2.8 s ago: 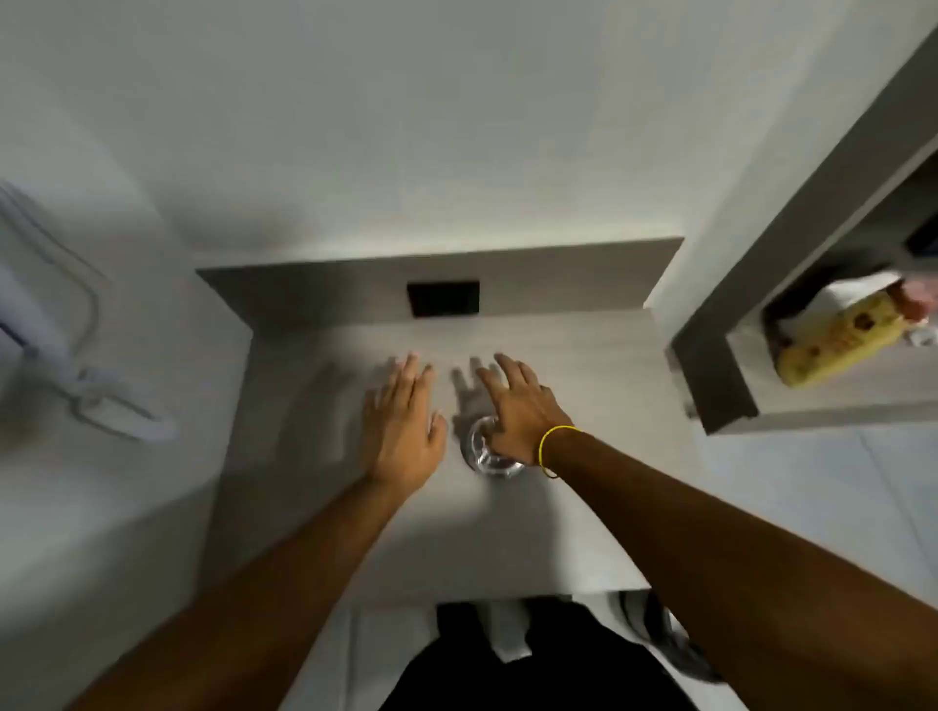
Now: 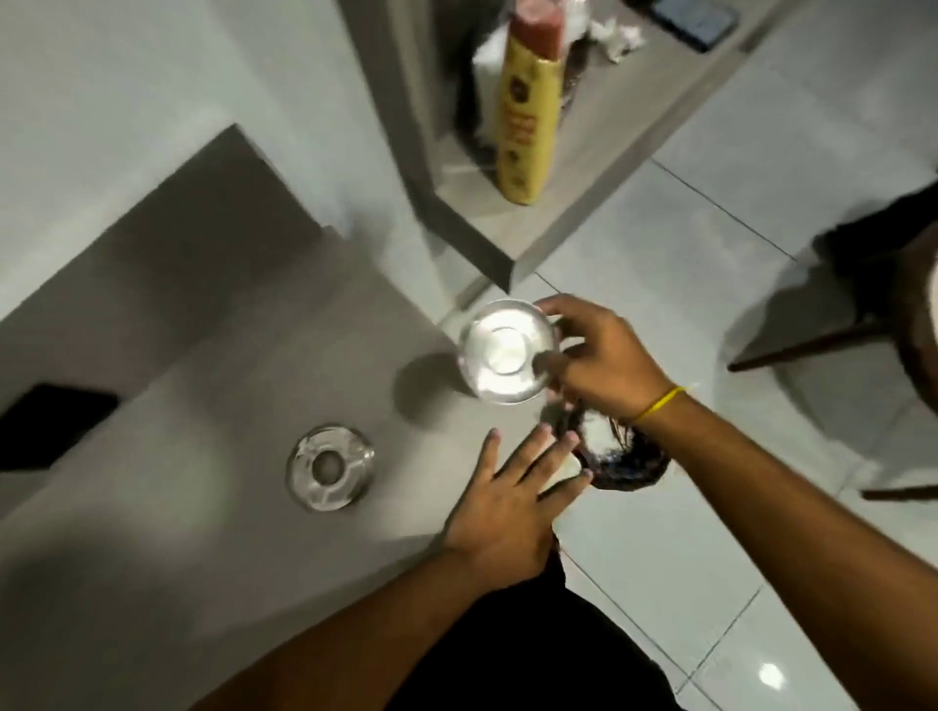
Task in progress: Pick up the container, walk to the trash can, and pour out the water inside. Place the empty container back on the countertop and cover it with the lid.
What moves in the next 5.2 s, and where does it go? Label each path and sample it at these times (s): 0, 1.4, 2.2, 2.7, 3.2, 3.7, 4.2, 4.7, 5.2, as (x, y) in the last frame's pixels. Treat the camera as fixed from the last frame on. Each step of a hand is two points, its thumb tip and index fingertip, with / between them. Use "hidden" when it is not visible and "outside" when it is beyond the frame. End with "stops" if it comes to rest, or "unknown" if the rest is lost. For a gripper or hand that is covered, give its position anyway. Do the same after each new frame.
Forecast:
round metal lid with center hole: (328, 468) (328, 468) (328, 468) (328, 468) (328, 468) (328, 468) (344, 450) (343, 460) (268, 506)
round shiny metal container: (507, 352) hidden (644, 432) (641, 444) (248, 518) (198, 543) (188, 561) stops
left hand: (564, 518)/(597, 456) (543, 517)/(574, 463) (547, 518)/(580, 464) (552, 526)/(588, 456) (397, 572)/(388, 521) (248, 626)/(199, 603) (238, 629)/(184, 606) stops
right hand: (544, 364)/(525, 319) (642, 436)/(617, 411) (642, 438)/(650, 412) (668, 451)/(655, 439) (317, 469)/(274, 455) (262, 499)/(241, 485) (269, 497)/(275, 467) (284, 542)/(268, 444) (202, 587)/(190, 497)

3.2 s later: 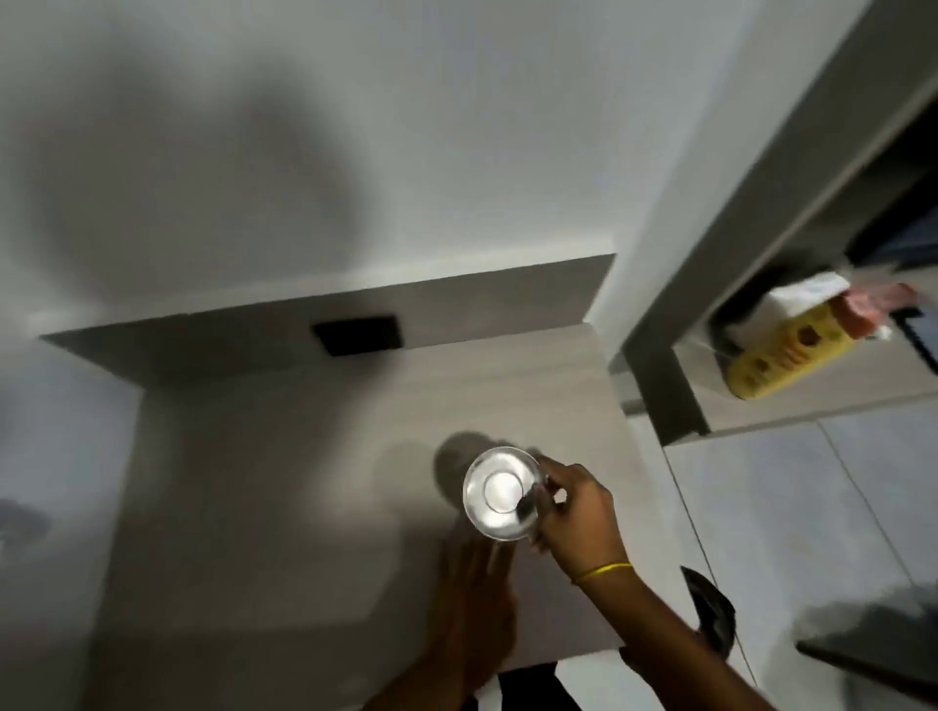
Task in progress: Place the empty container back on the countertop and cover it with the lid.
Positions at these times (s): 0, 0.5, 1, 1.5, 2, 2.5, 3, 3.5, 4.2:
round metal lid with center hole: (509, 487) (509, 487) (497, 479) (490, 486) (421, 482) (402, 502) (408, 488) (397, 494) (393, 492)
round shiny metal container: (504, 493) (412, 478) (397, 485) (397, 485) (397, 485) (397, 485) (397, 485) (397, 485) (384, 487)
left hand: (518, 600)/(519, 556) (379, 558)/(352, 516) stops
right hand: (542, 489)/(521, 460) (456, 477)/(445, 458) (468, 480)/(478, 462) (458, 518)/(483, 443) (397, 509)/(419, 444) (406, 497)/(401, 452) (398, 484)/(407, 458) (386, 497)/(397, 449) (396, 545)/(361, 481)

